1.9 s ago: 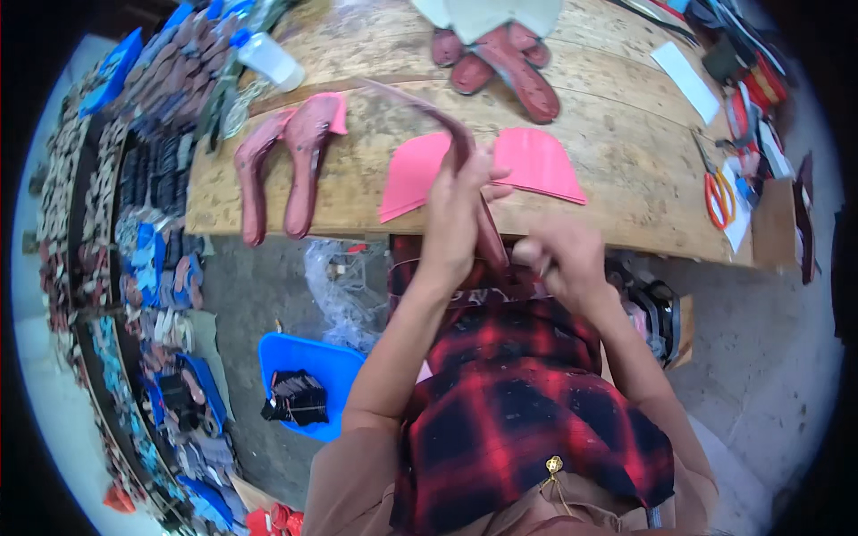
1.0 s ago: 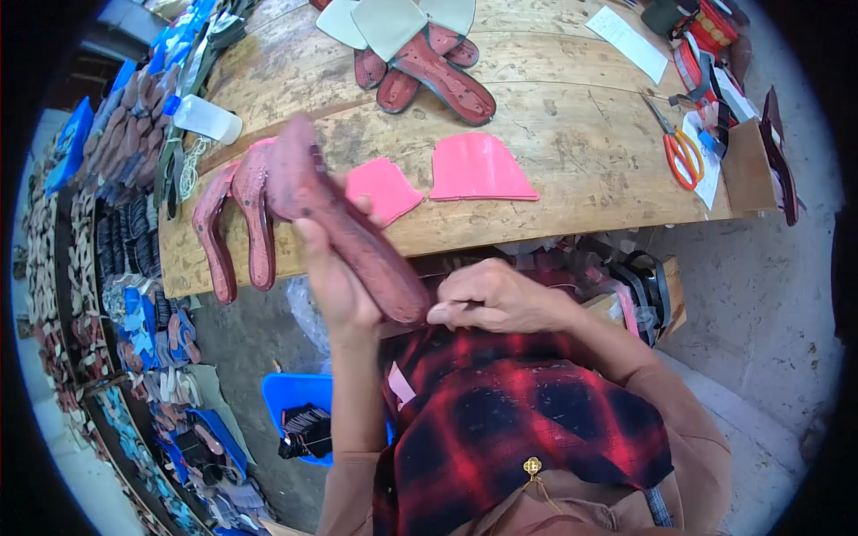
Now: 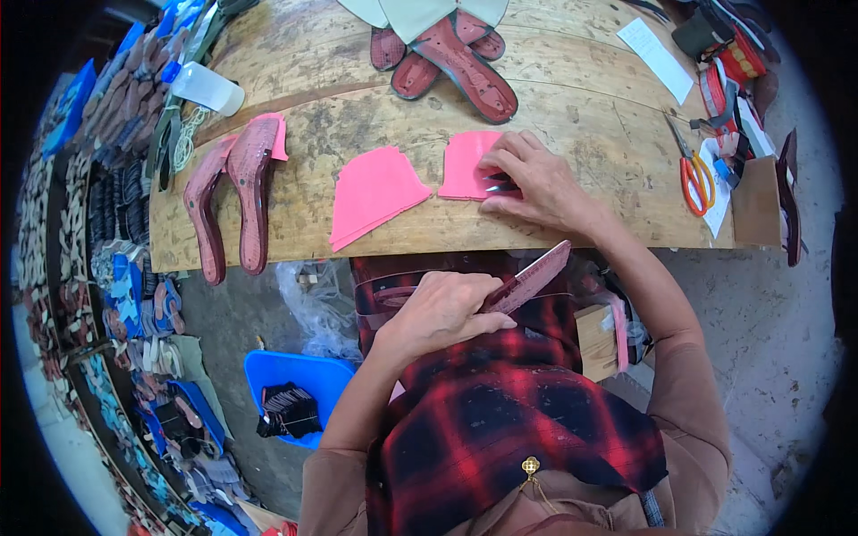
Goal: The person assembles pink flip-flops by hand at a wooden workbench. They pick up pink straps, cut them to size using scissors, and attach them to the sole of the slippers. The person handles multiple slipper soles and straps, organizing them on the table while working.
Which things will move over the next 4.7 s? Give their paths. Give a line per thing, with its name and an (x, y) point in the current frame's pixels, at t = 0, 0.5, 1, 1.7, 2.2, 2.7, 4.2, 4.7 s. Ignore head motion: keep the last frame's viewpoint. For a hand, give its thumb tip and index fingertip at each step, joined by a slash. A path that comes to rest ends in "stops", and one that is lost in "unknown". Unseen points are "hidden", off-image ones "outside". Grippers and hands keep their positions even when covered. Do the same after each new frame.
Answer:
maroon slipper sole: (507, 292) (497, 259) (468, 249) (419, 253) (471, 283) (472, 275) (259, 203) (259, 203)
pink toe cover piece: (472, 163) (473, 152) (503, 208) (479, 254) (475, 231) (475, 226) (286, 143) (286, 143)
long pink and maroon strip: hidden hidden hidden hidden hidden hidden (426, 316) (399, 315)
small black thread snips: (499, 188) (503, 158) (527, 295) (543, 247) (551, 252) (547, 238) hidden hidden
left hand: (509, 327)/(491, 299) (504, 279)/(490, 251) (505, 277)/(491, 235) (437, 266)/(432, 244) (471, 299)/(477, 283) (474, 276)/(469, 248) (291, 290)/(290, 292) (298, 282)/(304, 274)
right hand: (489, 202)/(493, 170) (495, 169)/(496, 155) (521, 265)/(530, 258) (520, 222)/(492, 225) (525, 227)/(506, 241) (516, 226)/(508, 246) (510, 267)/(501, 260) (459, 306)/(458, 297)

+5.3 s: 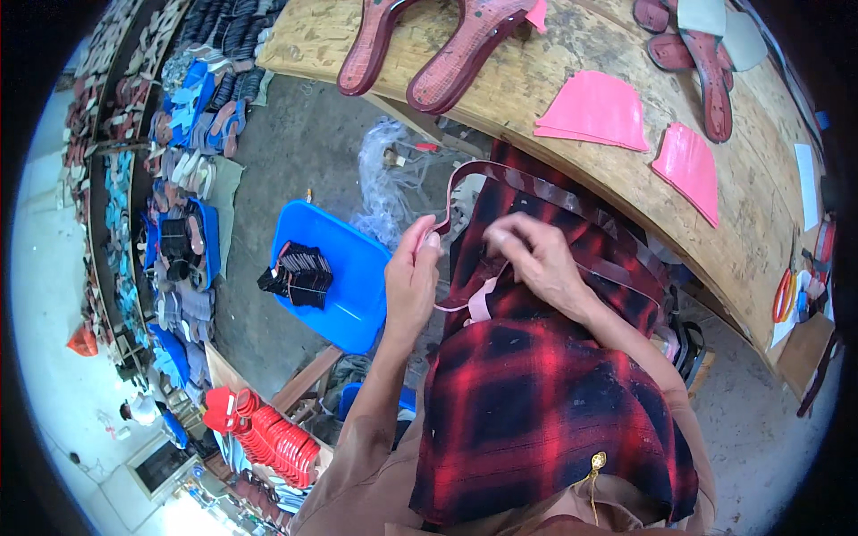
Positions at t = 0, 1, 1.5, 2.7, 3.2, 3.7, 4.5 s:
long pink and maroon strip: (448, 221) (488, 235) (501, 215) (660, 278) (744, 347) hidden (801, 380)
long pink and maroon strip: (570, 204) (617, 281) (617, 281) (624, 284) (729, 361) hidden (575, 238)
left hand: (431, 243)/(434, 226) (466, 219)/(473, 216) (500, 250)/(493, 215) (381, 200)/(380, 203) (661, 343)/(698, 335) (801, 409)/(790, 424) (220, 192)/(228, 180)
right hand: (494, 238)/(486, 241) (503, 246)/(501, 250) (507, 230)/(514, 240) unknown

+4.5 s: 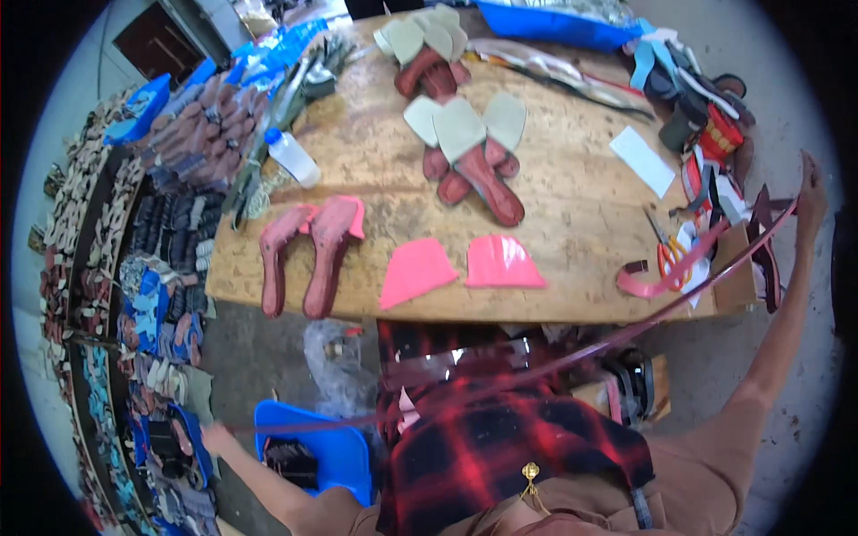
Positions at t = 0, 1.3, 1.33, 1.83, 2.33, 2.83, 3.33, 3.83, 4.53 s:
maroon sole with cream toe pad: (480, 172) (480, 172) (480, 172) (480, 172) (494, 177) (477, 168) (468, 208) (505, 283) (525, 262)
maroon sole with cream toe pad: (459, 184) (459, 184) (459, 184) (459, 184) (459, 184) (504, 156) (492, 169) stops
long pink and maroon strip: (630, 332) (618, 229) (616, 231) (613, 228) (616, 197) (611, 215) (613, 204) (612, 222) (617, 217)
small black thread snips: hidden (591, 261) (585, 263) (612, 254) (637, 245) (613, 245) (589, 245) (564, 246) hidden
left hand: (203, 388)/(207, 380) (527, 268)/(530, 251) (537, 262)/(541, 250) (549, 263)/(539, 234) (473, 127)/(466, 134) (447, 111)/(458, 113) (430, 128)/(441, 125) (472, 212)/(485, 213) (520, 201)/(522, 196)
right hand: (802, 172)/(803, 160) (569, 261)/(572, 269) (556, 262)/(558, 270) (573, 257)/(573, 262) (619, 231)/(616, 234) (518, 157)/(516, 158) (546, 169)/(540, 171) (546, 235)/(542, 240) (559, 232)/(560, 232)

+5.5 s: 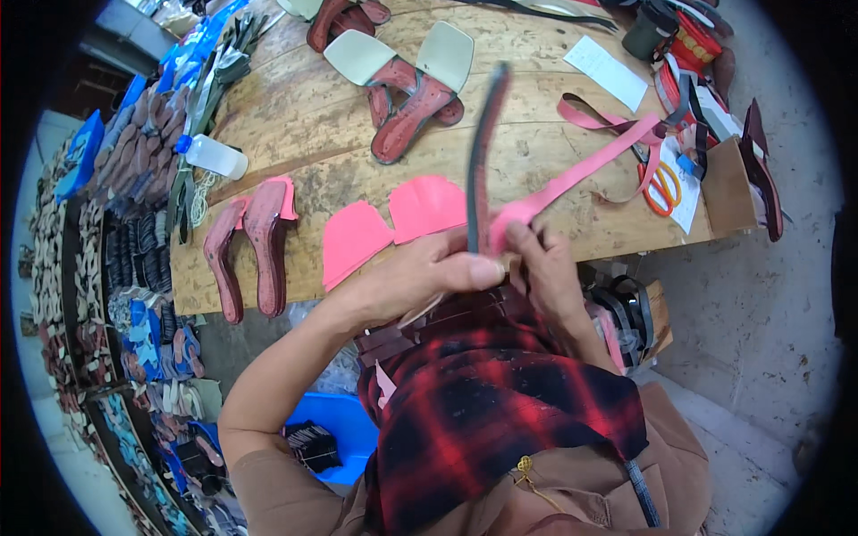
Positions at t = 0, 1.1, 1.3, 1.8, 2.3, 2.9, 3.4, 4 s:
maroon sole with cream toe pad: (477, 194) (457, 240) (451, 254) (478, 283) (484, 285) (485, 301) (437, 260) (425, 192)
long pink and maroon strip: (583, 170) (557, 169) (550, 172) (557, 170) (570, 168) (556, 180) (563, 144) (595, 188)
small black thread snips: hidden (505, 239) (504, 231) (506, 203) (566, 205) (561, 202) (522, 155) (560, 251)
left hand: (499, 271)/(502, 248) (475, 291)/(465, 260) (479, 295)/(461, 250) (485, 333)/(482, 280) (500, 317)/(493, 257) (445, 317)/(450, 311) (485, 306)/(463, 215) (478, 204)/(434, 133)
right hand: (515, 220)/(494, 228) (511, 197)/(470, 200) (469, 245)/(455, 215) (476, 199)/(461, 212) (552, 185)/(526, 204) (552, 198)/(519, 235) (492, 140)/(465, 158) (518, 225)/(492, 228)

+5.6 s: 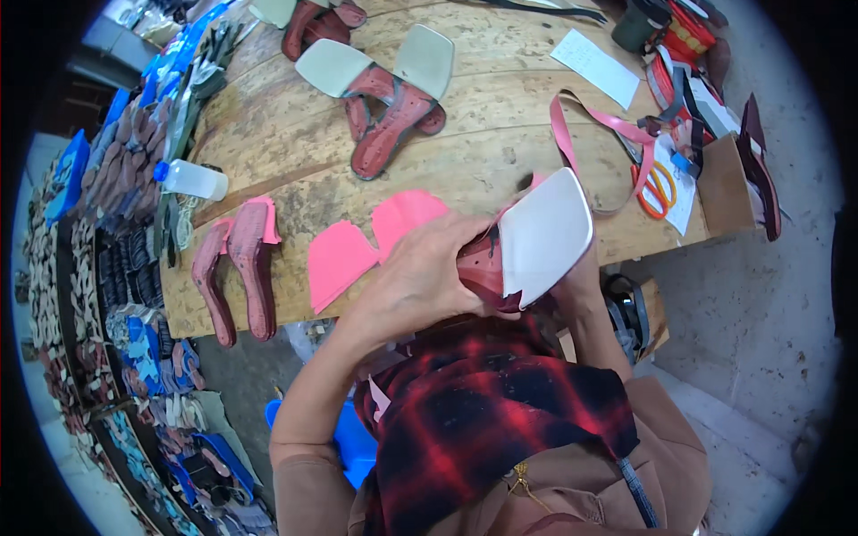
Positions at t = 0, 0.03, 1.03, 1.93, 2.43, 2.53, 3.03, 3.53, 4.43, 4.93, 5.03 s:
maroon sole with cream toe pad: (493, 261) (495, 267) (467, 290) (477, 309) (405, 212) (383, 201) (369, 203) (390, 232) (351, 299) (440, 335) (446, 333)
pink toe cover piece: (405, 217) (405, 217) (405, 217) (405, 217) (405, 217) (405, 217) (405, 217) (405, 217) (405, 217) (380, 236) (379, 236)
long pink and maroon strip: (566, 141) (564, 143) (564, 208) (557, 149) stops
small black thread snips: hidden hidden hidden hidden (445, 222) hidden hidden hidden (437, 260) (437, 246) (435, 243)
left hand: (492, 309)/(493, 219) (495, 317)/(497, 225) (465, 330)/(472, 244) (457, 300)/(466, 277) (371, 189)/(375, 192) (349, 178)/(357, 180) (361, 199)/(387, 178) (366, 210)/(401, 193) (335, 306)/(359, 286) (446, 362)/(435, 335) (453, 362)/(442, 334)
right hand: (533, 211)/(520, 189) (532, 203)/(523, 191) (509, 233)/(482, 226) (514, 245)/(503, 223) (417, 221)/(421, 232) (410, 238)/(417, 248) (420, 223)/(422, 214) (420, 280)/(416, 282) (441, 258)/(435, 241) (440, 252)/(430, 231) (439, 253)/(429, 230)

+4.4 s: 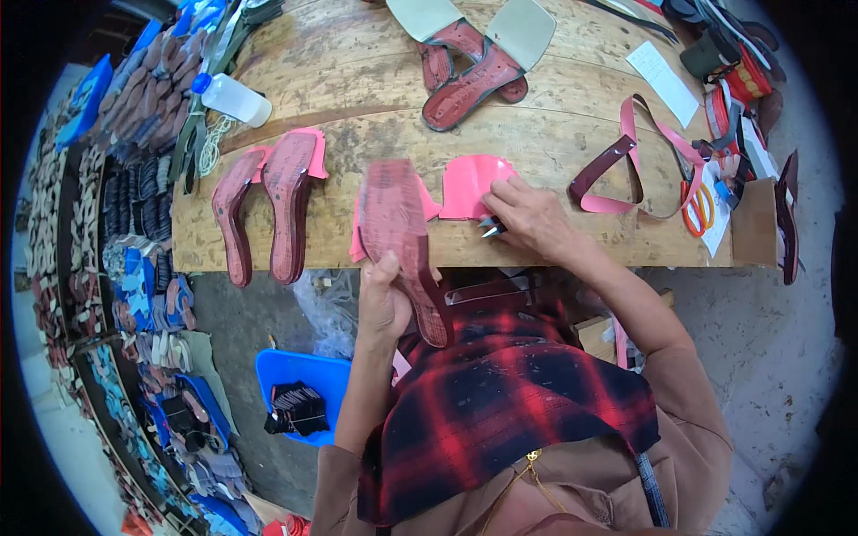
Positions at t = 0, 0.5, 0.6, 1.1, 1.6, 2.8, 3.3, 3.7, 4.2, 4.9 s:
maroon sole with cream toe pad: (405, 252) (486, 306) (492, 305) (498, 263) (504, 272) (496, 254) (496, 251) (503, 236) (270, 191) (291, 191)
pink toe cover piece: (473, 185) (468, 187) (467, 187) (475, 171) (506, 128) (514, 213) (513, 216) (530, 208) (305, 149) (313, 156)
long pink and maroon strip: (629, 142) (629, 142) (629, 142) (629, 142) (629, 142) (629, 142) (629, 142) (629, 142) (625, 141) (653, 157)
small black thread snips: (493, 228) (497, 213) (496, 210) (509, 171) hidden (554, 225) (554, 229) (581, 205) (628, 193) (692, 177)
left hand: (389, 256)/(414, 240) (492, 334)/(480, 304) (498, 334)/(486, 304) (502, 286)/(501, 255) (505, 289)/(500, 259) (477, 278)/(483, 263) (481, 263)/(484, 240) (479, 301)/(445, 251) (299, 224)/(264, 213) (516, 61)/(489, 45)
right hand: (497, 226)/(496, 208) (498, 220)/(494, 196) (497, 221)/(493, 195) (496, 185)/(498, 180) (539, 127)/(539, 122) (535, 204)/(518, 219) (535, 208)/(522, 223) (568, 194)/(558, 190) (626, 148)/(635, 141) (666, 155)/(665, 150)

